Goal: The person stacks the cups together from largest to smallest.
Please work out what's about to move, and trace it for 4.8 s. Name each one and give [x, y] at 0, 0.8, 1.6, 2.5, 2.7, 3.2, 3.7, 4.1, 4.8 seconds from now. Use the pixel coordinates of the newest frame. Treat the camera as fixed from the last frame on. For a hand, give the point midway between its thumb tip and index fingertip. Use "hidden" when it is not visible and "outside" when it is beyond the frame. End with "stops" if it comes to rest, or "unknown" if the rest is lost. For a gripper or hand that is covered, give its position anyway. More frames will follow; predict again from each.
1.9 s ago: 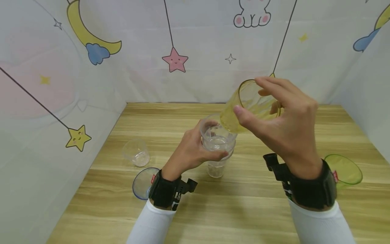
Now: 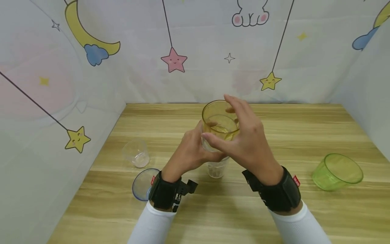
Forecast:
right hand: [211, 117] [216, 129] [220, 139] [228, 140] [230, 140] [234, 139] [242, 142] unknown

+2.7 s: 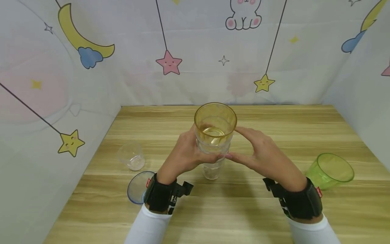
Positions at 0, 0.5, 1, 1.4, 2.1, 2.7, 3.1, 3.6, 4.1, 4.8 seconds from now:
right hand: [225, 141] [229, 140] [237, 143] unknown

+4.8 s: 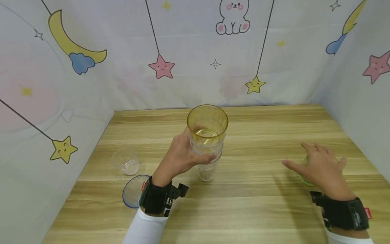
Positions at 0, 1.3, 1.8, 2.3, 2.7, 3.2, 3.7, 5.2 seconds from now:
green plastic cup: [314, 169] [308, 167] [301, 164] [288, 162] [272, 162] [258, 162] [246, 162] [198, 163]
right hand: [287, 150] [293, 153] [290, 146] [281, 144] [273, 140] [265, 139] [260, 137] [246, 121]

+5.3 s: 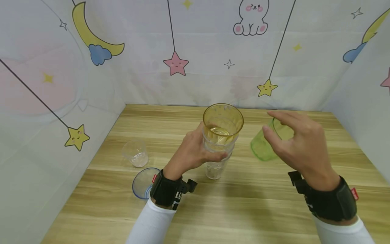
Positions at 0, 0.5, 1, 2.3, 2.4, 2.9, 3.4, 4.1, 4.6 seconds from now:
green plastic cup: [272, 138] [272, 131] [272, 125] [259, 102] [256, 102] [244, 99] [229, 105] [222, 116] [225, 114]
right hand: [262, 120] [264, 112] [267, 104] [251, 80] [247, 80] [232, 75] [214, 86] [202, 103] [217, 99]

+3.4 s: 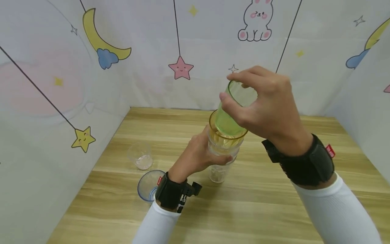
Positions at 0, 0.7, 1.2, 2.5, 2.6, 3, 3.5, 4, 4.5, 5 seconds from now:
green plastic cup: [235, 108] [229, 119] [231, 117] stops
blue plastic cup: [151, 186] [151, 186] [151, 186] [151, 186] [151, 186] [151, 186] [151, 186] [151, 186] [161, 187] [162, 186]
left hand: [223, 143] [224, 144] [223, 142] [192, 149] [190, 150] [184, 156] [178, 165] [172, 172] [166, 179] [165, 182]
right hand: [221, 90] [209, 106] [223, 103] [218, 119] [218, 120] [217, 123] [217, 125] [215, 131] [214, 133] [215, 136]

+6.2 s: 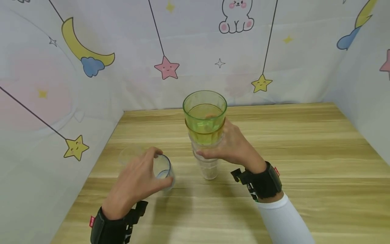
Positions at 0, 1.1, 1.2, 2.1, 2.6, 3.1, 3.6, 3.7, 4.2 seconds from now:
blue plastic cup: [160, 171] [165, 154] [166, 151] [164, 141] [162, 132] [157, 121] [156, 108] [156, 106] [155, 95]
left hand: [164, 164] [169, 140] [169, 138] [167, 123] [164, 111] [160, 97] [156, 83] [156, 80] [155, 68]

